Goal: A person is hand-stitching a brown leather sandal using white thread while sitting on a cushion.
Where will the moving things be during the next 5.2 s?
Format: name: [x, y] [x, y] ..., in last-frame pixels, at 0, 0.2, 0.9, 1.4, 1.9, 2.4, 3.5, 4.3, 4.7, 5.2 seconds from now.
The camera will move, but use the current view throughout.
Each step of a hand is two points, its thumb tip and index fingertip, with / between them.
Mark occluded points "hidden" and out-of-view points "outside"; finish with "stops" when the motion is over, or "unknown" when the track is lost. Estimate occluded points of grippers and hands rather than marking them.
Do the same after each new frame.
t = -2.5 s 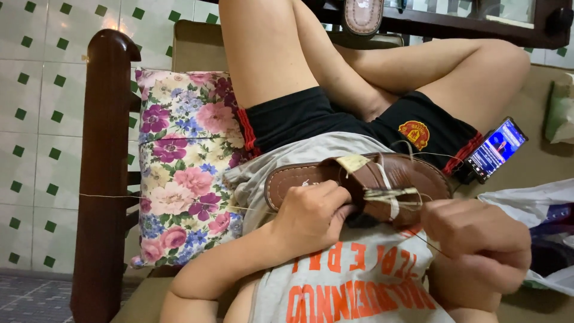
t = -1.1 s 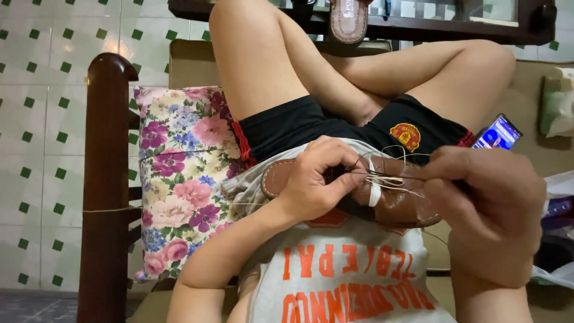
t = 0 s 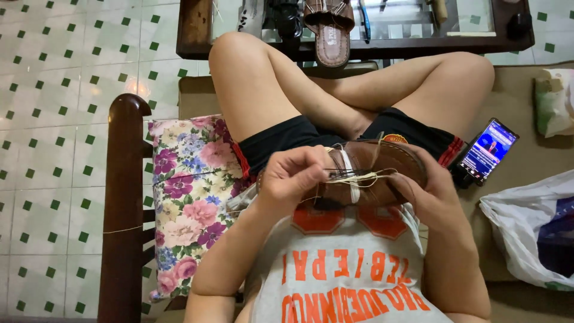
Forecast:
brown leather sandal: [345, 175] [351, 173] [360, 178] [364, 182] [352, 178] [350, 196] [338, 182] [337, 181] [336, 180] [361, 174]
stitching thread: [339, 170] [348, 185] [369, 200] [378, 207] hidden hidden [348, 201] [309, 197] [323, 214] [316, 200]
left hand: [325, 167]/[322, 180] [333, 184]/[331, 190] [365, 213]/[367, 188] [353, 192]/[360, 202] [351, 215]/[354, 219] [361, 250]/[378, 240] [339, 203]/[338, 208] [289, 198]/[299, 201] [322, 243]/[318, 236] [294, 201]/[300, 188]
right hand: [390, 175]/[393, 142] [403, 187]/[415, 149] [387, 197]/[402, 159] [401, 198]/[405, 164] [385, 198]/[394, 167] [399, 217]/[402, 186] [392, 195]/[390, 161] [390, 194]/[392, 158] [390, 191]/[393, 158] [419, 170]/[421, 142]

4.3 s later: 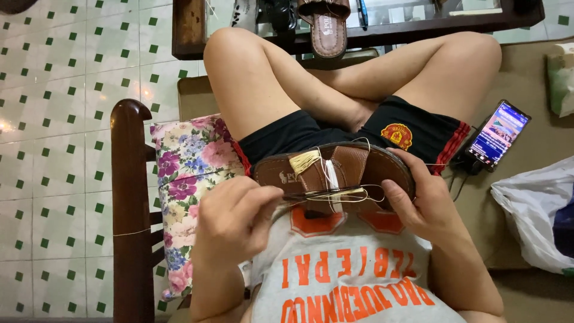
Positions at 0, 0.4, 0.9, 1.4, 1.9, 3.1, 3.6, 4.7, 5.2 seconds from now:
brown leather sandal: [334, 177] [333, 176] [354, 170] [358, 182] [354, 221] [335, 241] [338, 237] [327, 203] [228, 184]
stitching thread: [300, 196] [312, 214] [308, 199] [413, 147] [394, 170] [417, 179] [422, 164] hidden hidden
left hand: [281, 198]/[291, 201] [312, 243]/[308, 236] [286, 201]/[291, 187] [260, 258]/[240, 214] [346, 288]/[261, 258] [306, 312]/[280, 293] [313, 297]/[287, 294] [336, 240]/[303, 229] [251, 206]/[196, 215]
right hand: [387, 188]/[388, 151] [388, 185]/[390, 151] [416, 162]/[417, 133] [419, 140]/[413, 120] [402, 160]/[387, 128] [406, 138]/[408, 143] [428, 136]/[430, 138] unknown

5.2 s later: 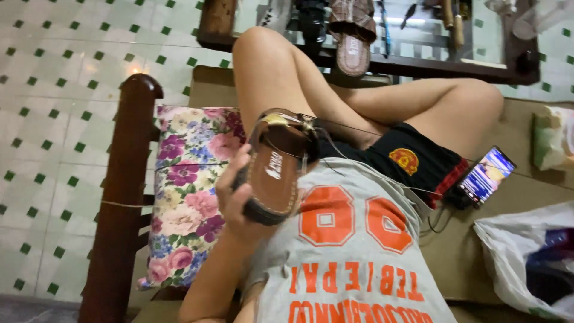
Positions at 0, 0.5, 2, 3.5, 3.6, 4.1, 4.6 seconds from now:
brown leather sandal: [276, 166] [248, 188] [300, 190] [294, 183] [295, 185] [294, 188] [309, 192]
stitching thread: hidden [372, 173] [347, 180] [381, 173] [358, 173] [402, 180] [411, 178]
left hand: [291, 192]/[244, 190] [265, 226]/[181, 213] [282, 220]/[279, 227] [267, 213]/[212, 165] [269, 215]/[216, 165] [249, 228]/[207, 163] [286, 233]/[229, 178]

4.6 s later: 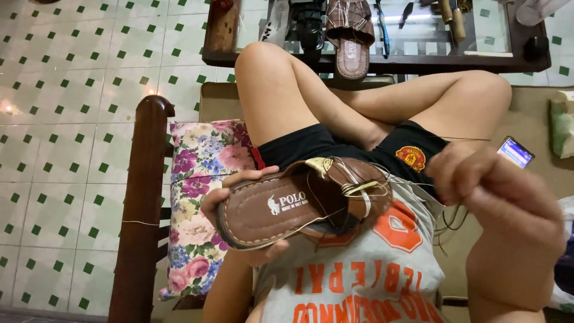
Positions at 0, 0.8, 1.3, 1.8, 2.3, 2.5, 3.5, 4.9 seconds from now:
brown leather sandal: [305, 202] [314, 204] [311, 203] [324, 202] [323, 198] [324, 198] [321, 194] [359, 202]
stitching thread: [404, 182] [353, 185] [378, 181] [416, 186] [415, 185] [415, 185] [373, 168] [324, 197]
left hand: [285, 243]/[226, 193] [305, 238]/[294, 229] [328, 242]/[299, 228] [330, 231]/[320, 226] [332, 224]/[319, 215] [337, 225]/[319, 215] [326, 223]/[308, 211] [300, 190]/[291, 172]
right hand: [474, 196]/[462, 201] [369, 235]/[352, 248] [416, 146]/[405, 146] [346, 170]/[339, 155] [343, 157]/[340, 157] [343, 160]/[337, 153] [389, 158]/[391, 163] [409, 203]/[390, 182]

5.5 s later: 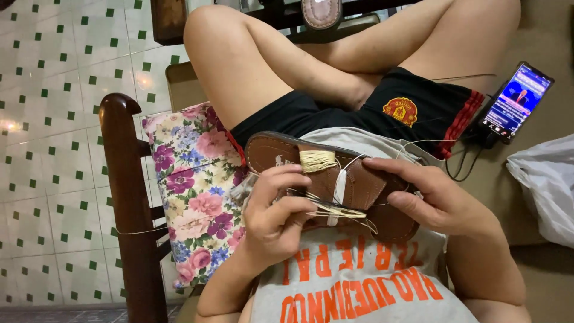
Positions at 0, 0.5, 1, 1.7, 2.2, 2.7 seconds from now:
brown leather sandal: [334, 184] [337, 183] [337, 172] [340, 181] [333, 185] [337, 189]
stitching thread: [318, 199] [333, 207] [341, 243] [300, 193] [292, 265] [358, 215]
left hand: [309, 201]/[312, 205] [347, 228]/[338, 217] [331, 263]/[325, 266] [279, 189]/[282, 198] [286, 286]/[295, 273] [338, 209]/[330, 217]
right hand: [392, 197]/[369, 162] [392, 197]/[368, 160] [389, 157]/[369, 143] [398, 172]/[376, 150] [393, 174]/[370, 155] [397, 176]/[389, 166]

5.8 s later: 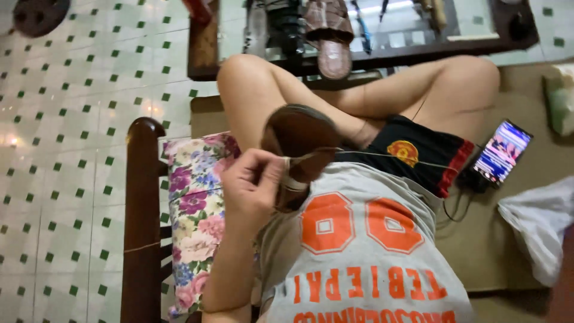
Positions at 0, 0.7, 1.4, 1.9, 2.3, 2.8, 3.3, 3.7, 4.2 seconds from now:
brown leather sandal: [296, 154] [319, 185] [325, 185] [323, 185] [323, 183] [319, 181] [322, 179] stops
stitching thread: [395, 160] [336, 201] [333, 200] [322, 203] [317, 204] [338, 201] stops
left hand: [280, 157]/[283, 163] [320, 232]/[308, 212] [306, 205]/[304, 203] [282, 215]/[283, 215] [268, 195]/[268, 193] [342, 213]/[320, 219] [341, 215]/[330, 211] [352, 218]/[335, 217] [340, 232]/[333, 234]
right hand: [486, 59]/[421, 53] [370, 203]/[359, 198] [349, 200]/[347, 198] [349, 200]/[345, 199] [355, 199]/[353, 198] [355, 204]/[348, 196] stops

